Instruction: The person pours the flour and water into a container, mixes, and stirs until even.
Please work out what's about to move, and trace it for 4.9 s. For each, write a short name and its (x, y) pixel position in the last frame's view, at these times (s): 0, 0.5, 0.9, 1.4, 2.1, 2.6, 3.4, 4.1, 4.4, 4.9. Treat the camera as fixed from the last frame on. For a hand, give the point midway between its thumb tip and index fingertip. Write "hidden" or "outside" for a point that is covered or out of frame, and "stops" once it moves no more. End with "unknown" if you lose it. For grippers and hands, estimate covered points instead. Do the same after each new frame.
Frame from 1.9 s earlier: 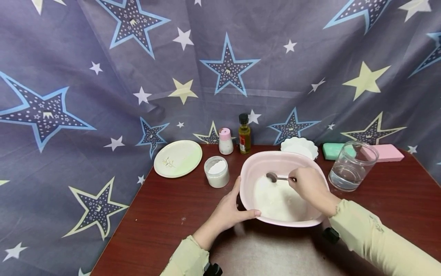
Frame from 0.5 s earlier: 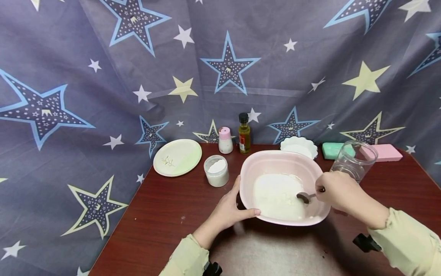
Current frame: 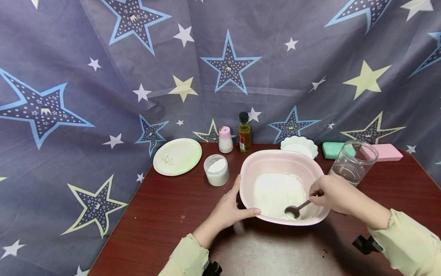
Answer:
long metal spoon: (301, 206) (278, 200) (275, 188) (289, 177) (306, 180) (311, 191) (299, 204) (279, 192) (281, 186) (294, 178)
right hand: (305, 200) (283, 196) (280, 186) (295, 180) (313, 181) (319, 190) (304, 199) (285, 190) (287, 184) (301, 180)

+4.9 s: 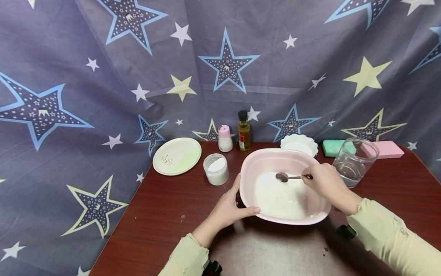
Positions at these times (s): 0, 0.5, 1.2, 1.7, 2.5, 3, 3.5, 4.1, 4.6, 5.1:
long metal spoon: (293, 177) (303, 176) (312, 191) (305, 203) (280, 186) (293, 176) (302, 196) (286, 203) (289, 184) (310, 188)
right hand: (300, 178) (310, 178) (320, 190) (311, 198) (287, 183) (298, 175) (306, 189) (291, 198) (294, 184) (315, 187)

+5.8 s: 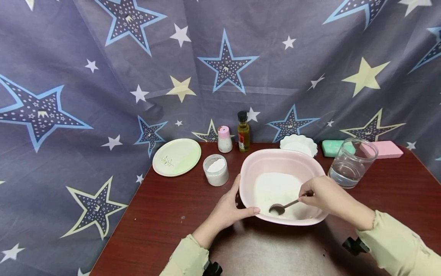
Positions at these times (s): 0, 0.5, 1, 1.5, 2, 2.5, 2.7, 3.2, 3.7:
long metal spoon: (289, 204) (281, 184) (304, 179) (310, 195) (306, 190) (304, 187) (312, 180) (373, 180) (363, 207)
right hand: (295, 199) (286, 184) (309, 180) (313, 192) (311, 190) (308, 188) (315, 182) (380, 184) (371, 216)

